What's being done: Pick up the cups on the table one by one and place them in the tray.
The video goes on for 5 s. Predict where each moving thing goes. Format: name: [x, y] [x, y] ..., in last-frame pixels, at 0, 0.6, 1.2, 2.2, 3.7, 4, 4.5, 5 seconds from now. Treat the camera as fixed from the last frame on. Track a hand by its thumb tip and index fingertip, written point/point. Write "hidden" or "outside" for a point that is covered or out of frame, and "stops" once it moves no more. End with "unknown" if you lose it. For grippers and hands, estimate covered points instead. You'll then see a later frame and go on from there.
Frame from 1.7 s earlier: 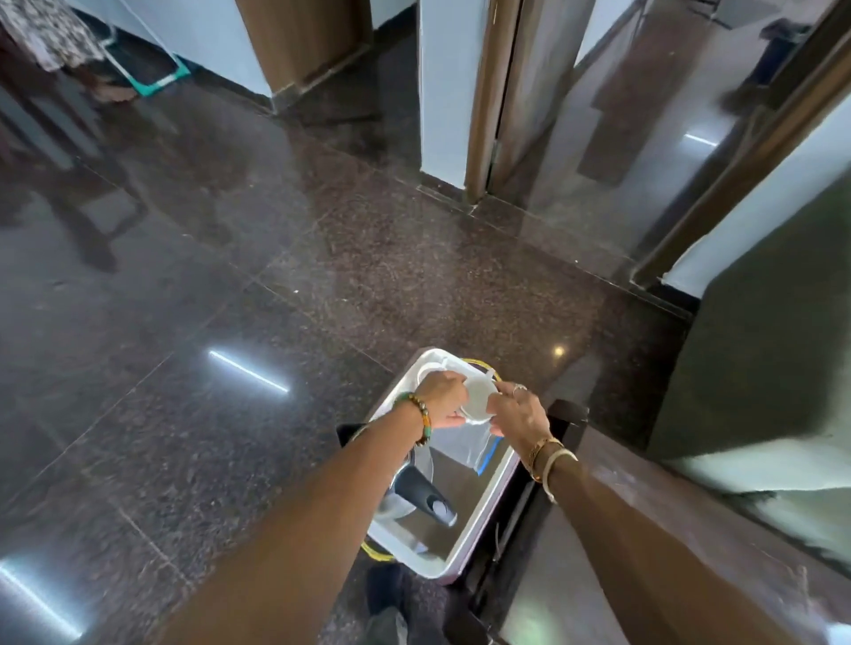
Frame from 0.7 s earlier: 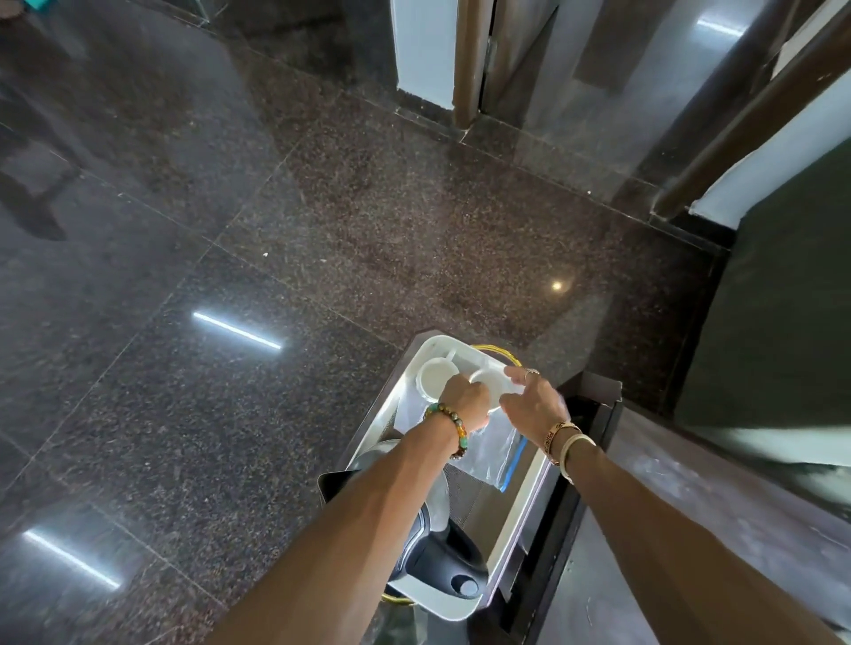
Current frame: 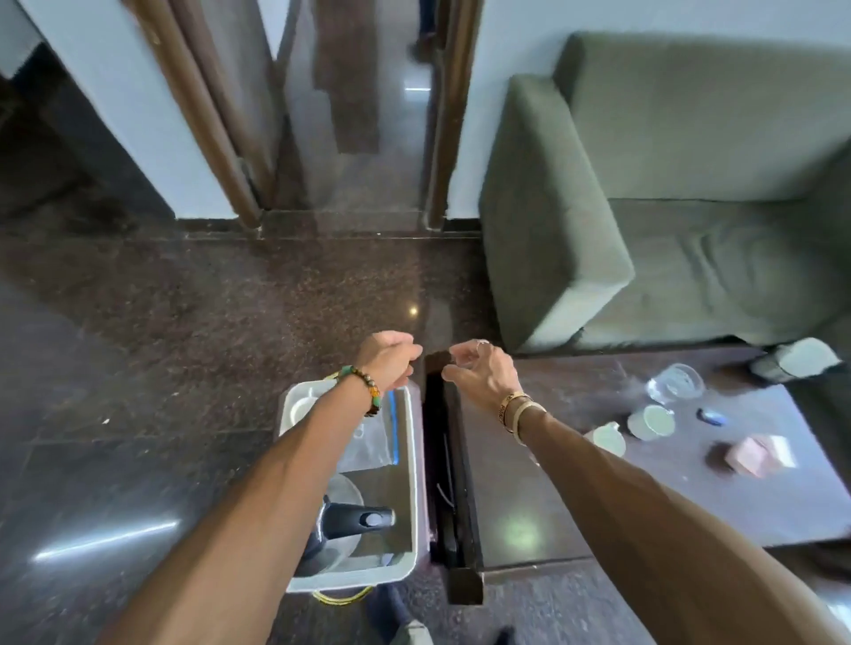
white cup: [652, 423] [652, 423] [652, 423] [652, 423] [652, 423] [652, 423] [658, 424] [693, 388]
left hand: [422, 349]/[419, 341] [731, 484]/[719, 462] outside outside [688, 420]/[669, 412] [662, 402]/[665, 413] [655, 403]/[647, 409] [689, 374]/[667, 382]
right hand: [447, 371]/[450, 355] [771, 523]/[767, 507] outside outside [715, 436]/[706, 423] [681, 434]/[676, 426] [674, 435]/[660, 431] [721, 399]/[700, 398]

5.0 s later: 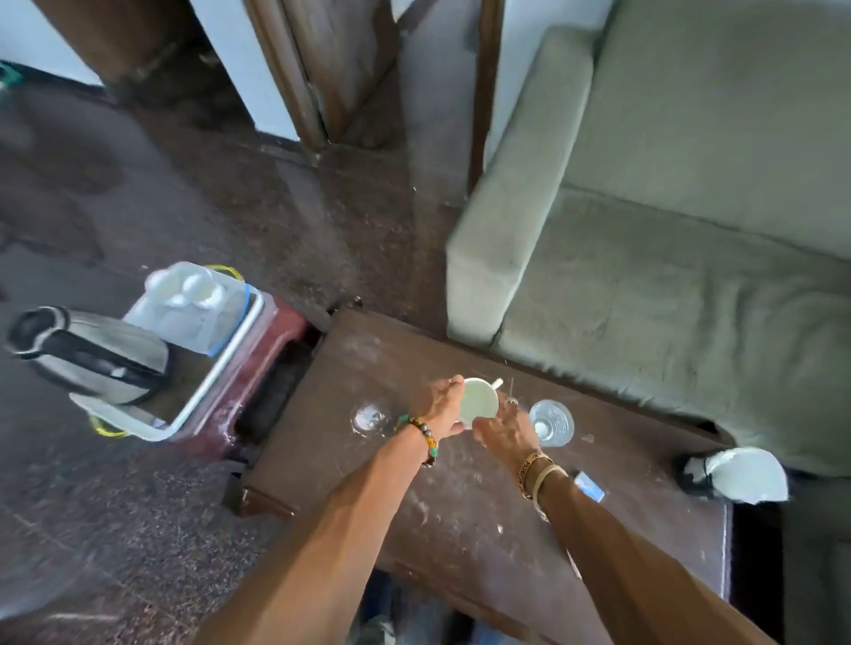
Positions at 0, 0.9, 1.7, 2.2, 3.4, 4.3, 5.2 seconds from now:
white cup: [477, 402] [70, 385] [88, 301] [158, 273] [230, 298] stops
left hand: [461, 378]/[455, 384] outside/[6, 373] [24, 272]/[51, 283] [104, 252]/[128, 254] [204, 280]/[212, 285] [168, 276]/[154, 278] outside
right hand: [473, 418]/[481, 416] [9, 434]/[63, 394] [23, 304]/[74, 296] [92, 269]/[140, 277] [195, 300]/[204, 290] [198, 315]/[246, 303] outside

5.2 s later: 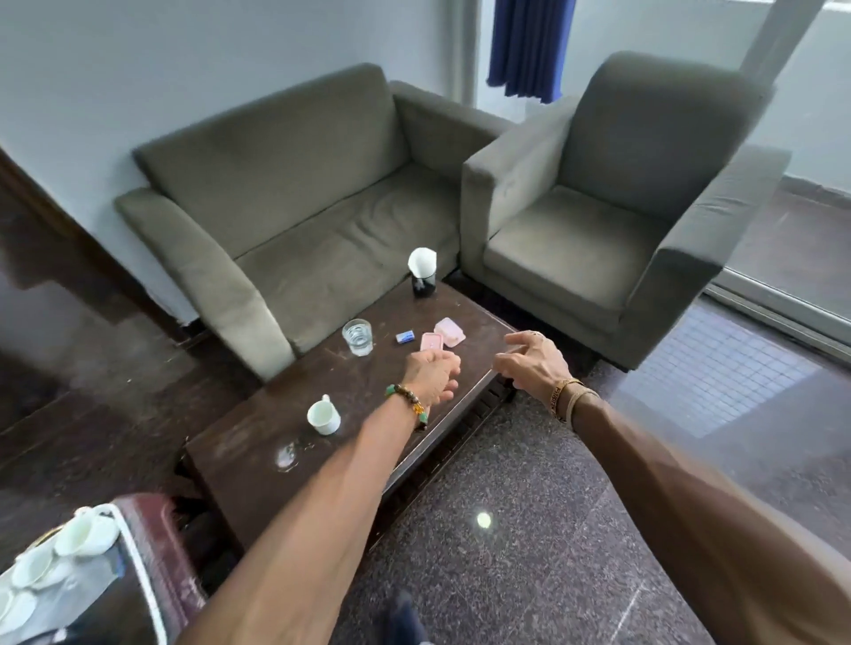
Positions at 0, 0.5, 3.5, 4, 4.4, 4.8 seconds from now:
white cup: [323, 416] [323, 416] [249, 428] [52, 570] outside outside
left hand: [457, 362]/[458, 361] [478, 310]/[476, 307] [227, 428]/[238, 435] outside/[30, 584] outside outside
right hand: [494, 365]/[498, 347] [504, 316]/[511, 306] [212, 399]/[247, 425] outside/[42, 558] outside outside

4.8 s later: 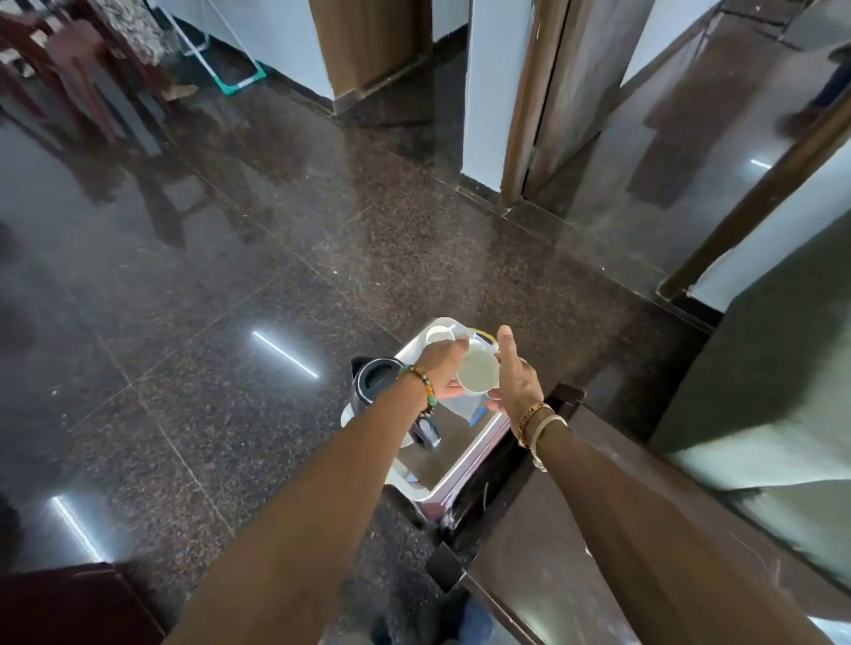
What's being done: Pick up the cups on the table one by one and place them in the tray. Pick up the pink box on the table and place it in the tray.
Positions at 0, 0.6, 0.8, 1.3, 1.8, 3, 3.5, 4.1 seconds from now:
white cup: [477, 371] [449, 354] [442, 360] [438, 377] stops
left hand: [470, 337]/[468, 349] [453, 317]/[450, 337] [451, 322]/[442, 342] [446, 335]/[439, 359] [438, 319]/[429, 329] outside outside unknown
right hand: [508, 323]/[481, 355] [471, 308]/[452, 339] [464, 322]/[448, 348] [458, 349]/[450, 378] [483, 339]/[466, 363] outside unknown

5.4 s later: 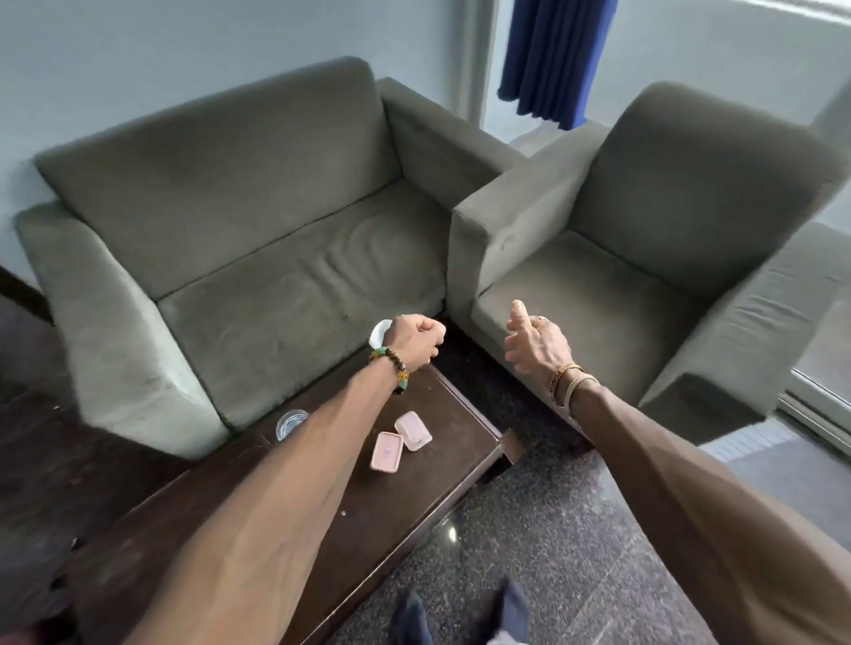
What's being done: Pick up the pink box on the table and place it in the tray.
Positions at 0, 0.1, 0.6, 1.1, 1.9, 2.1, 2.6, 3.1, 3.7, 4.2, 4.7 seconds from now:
pink box: [387, 452] [387, 452] [387, 452] [387, 452] [385, 456] [381, 458] [310, 436] [144, 627] outside outside outside
left hand: [439, 337]/[444, 337] [418, 333]/[420, 334] [352, 399]/[354, 394] [361, 453]/[364, 452] [375, 465]/[372, 462] [370, 472]/[370, 463] [301, 451]/[297, 445] outside outside outside outside
right hand: [510, 300]/[506, 343] [480, 295]/[481, 336] [379, 358]/[397, 386] [375, 417]/[392, 437] [372, 428]/[385, 446] [363, 427]/[377, 449] [282, 399]/[304, 423] [86, 589]/[141, 607] outside outside outside

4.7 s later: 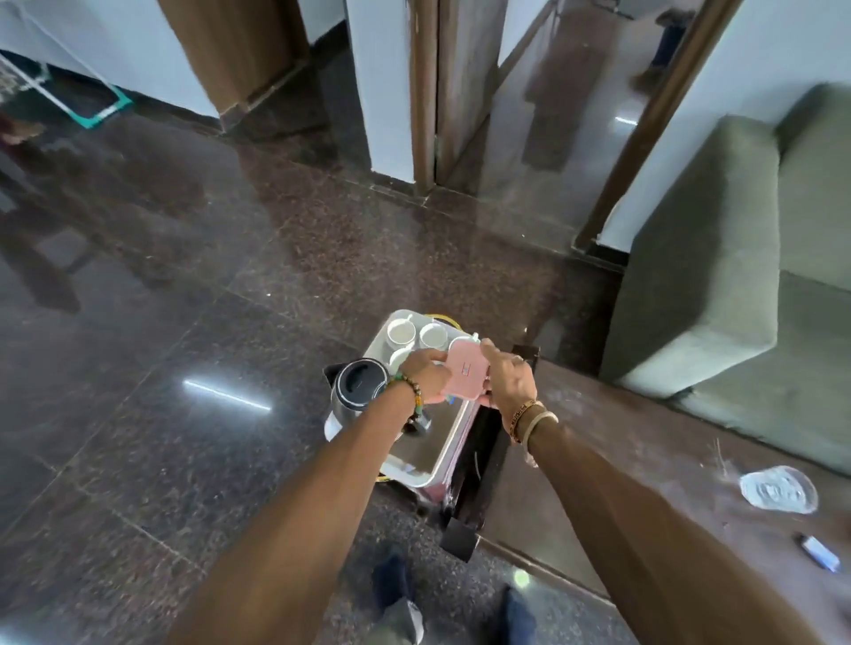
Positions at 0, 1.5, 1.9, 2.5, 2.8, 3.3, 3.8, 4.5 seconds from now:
pink box: [465, 368] [444, 386] [444, 390] [444, 390] [444, 390] hidden hidden hidden
left hand: [444, 377]/[451, 362] [442, 376]/[445, 374] [443, 352]/[446, 353] [603, 405]/[603, 407] [800, 537]/[796, 543] outside unknown
right hand: [480, 342]/[469, 363] [461, 372]/[452, 387] [485, 359]/[485, 383] [653, 438]/[656, 465] outside outside unknown

